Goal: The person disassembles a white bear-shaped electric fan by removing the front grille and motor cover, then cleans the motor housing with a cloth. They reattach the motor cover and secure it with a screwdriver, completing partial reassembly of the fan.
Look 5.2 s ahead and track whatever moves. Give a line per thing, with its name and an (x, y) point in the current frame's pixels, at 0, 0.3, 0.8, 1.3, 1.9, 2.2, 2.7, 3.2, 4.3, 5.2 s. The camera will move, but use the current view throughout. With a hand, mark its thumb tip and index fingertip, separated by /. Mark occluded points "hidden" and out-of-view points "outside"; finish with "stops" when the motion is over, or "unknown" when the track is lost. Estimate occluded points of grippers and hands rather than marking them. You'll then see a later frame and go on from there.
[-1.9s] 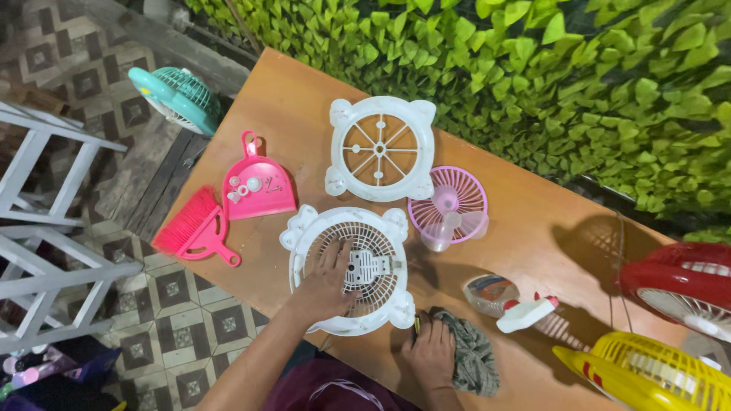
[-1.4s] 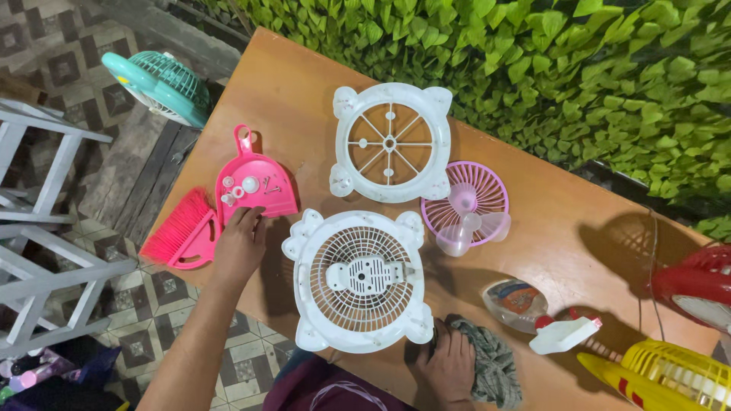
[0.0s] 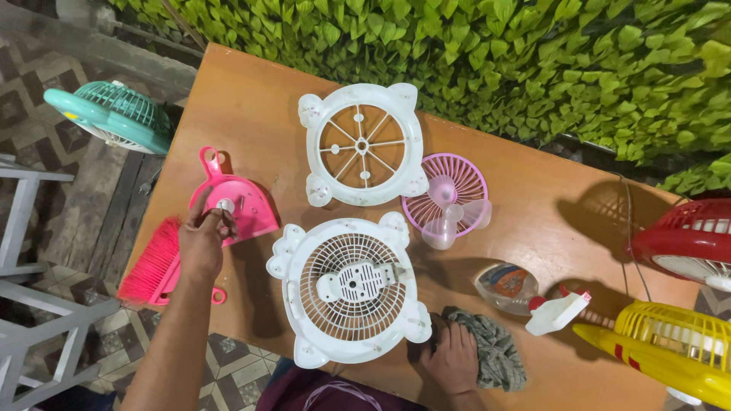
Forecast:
yellow and black screwdriver: hidden hidden hidden hidden (400, 331) (403, 320) (356, 292) (361, 295) (358, 293) (384, 272)
small screws: (241, 202) (241, 202) (236, 204) (238, 243) (365, 328) (372, 318) hidden hidden hidden hidden
left hand: (217, 212)/(219, 199) (224, 206)/(228, 207) (240, 208)/(231, 206) (247, 246)/(247, 245) (359, 335)/(357, 322) (371, 324)/(368, 314) (306, 319)/(292, 307) (301, 317)/(302, 321) (302, 318)/(304, 321) (302, 320)/(301, 328)
right hand: (427, 340)/(435, 313) (427, 339)/(434, 313) (426, 340)/(433, 312) (436, 332)/(448, 314) (381, 333)/(381, 317) (384, 322)/(383, 311) (374, 297)/(368, 291) (374, 301)/(367, 294) (375, 305)/(371, 295) (374, 277)/(383, 265)

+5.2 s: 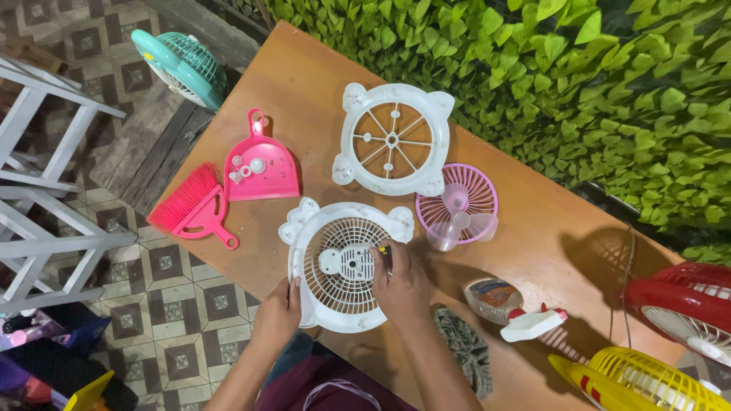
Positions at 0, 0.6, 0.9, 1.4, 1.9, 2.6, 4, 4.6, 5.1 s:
yellow and black screwdriver: (384, 251) (406, 271) (413, 269) (406, 267) (399, 269) (392, 273) (355, 277) hidden hidden
left hand: (298, 280)/(295, 288) (333, 281)/(333, 254) (352, 277)/(353, 236) (347, 279)/(346, 239) (347, 278)/(347, 240) (348, 276)/(346, 238) (347, 275)/(349, 237) stops
right hand: (373, 253)/(384, 244) (396, 272)/(405, 261) (402, 269)/(408, 262) (398, 268)/(405, 260) (387, 270)/(398, 261) (382, 274)/(394, 265) (355, 279)/(373, 283) (358, 285)/(363, 274) (362, 289)/(363, 280)

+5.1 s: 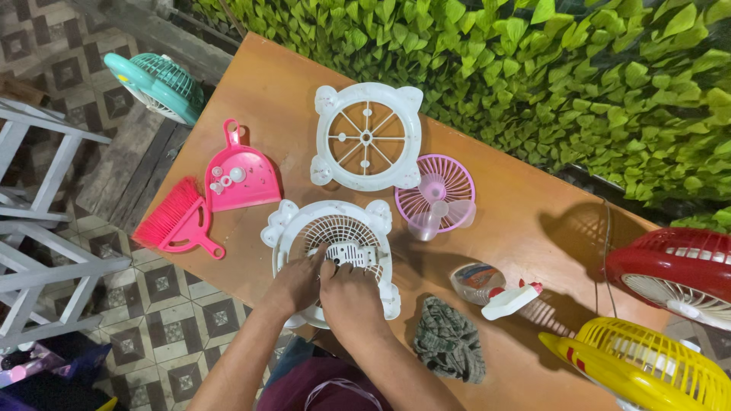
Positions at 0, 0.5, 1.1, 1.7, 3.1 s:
yellow and black screwdriver: hidden hidden (415, 267) (344, 278) (346, 238)
left hand: (320, 277)/(322, 242) (323, 278)/(320, 243) (313, 266)/(322, 250) (319, 277)/(328, 255) (280, 283)/(277, 290)
right hand: (335, 289)/(335, 279) (332, 282)/(339, 274) (402, 262)/(399, 260) (330, 279)/(330, 274) (337, 240)/(345, 228)

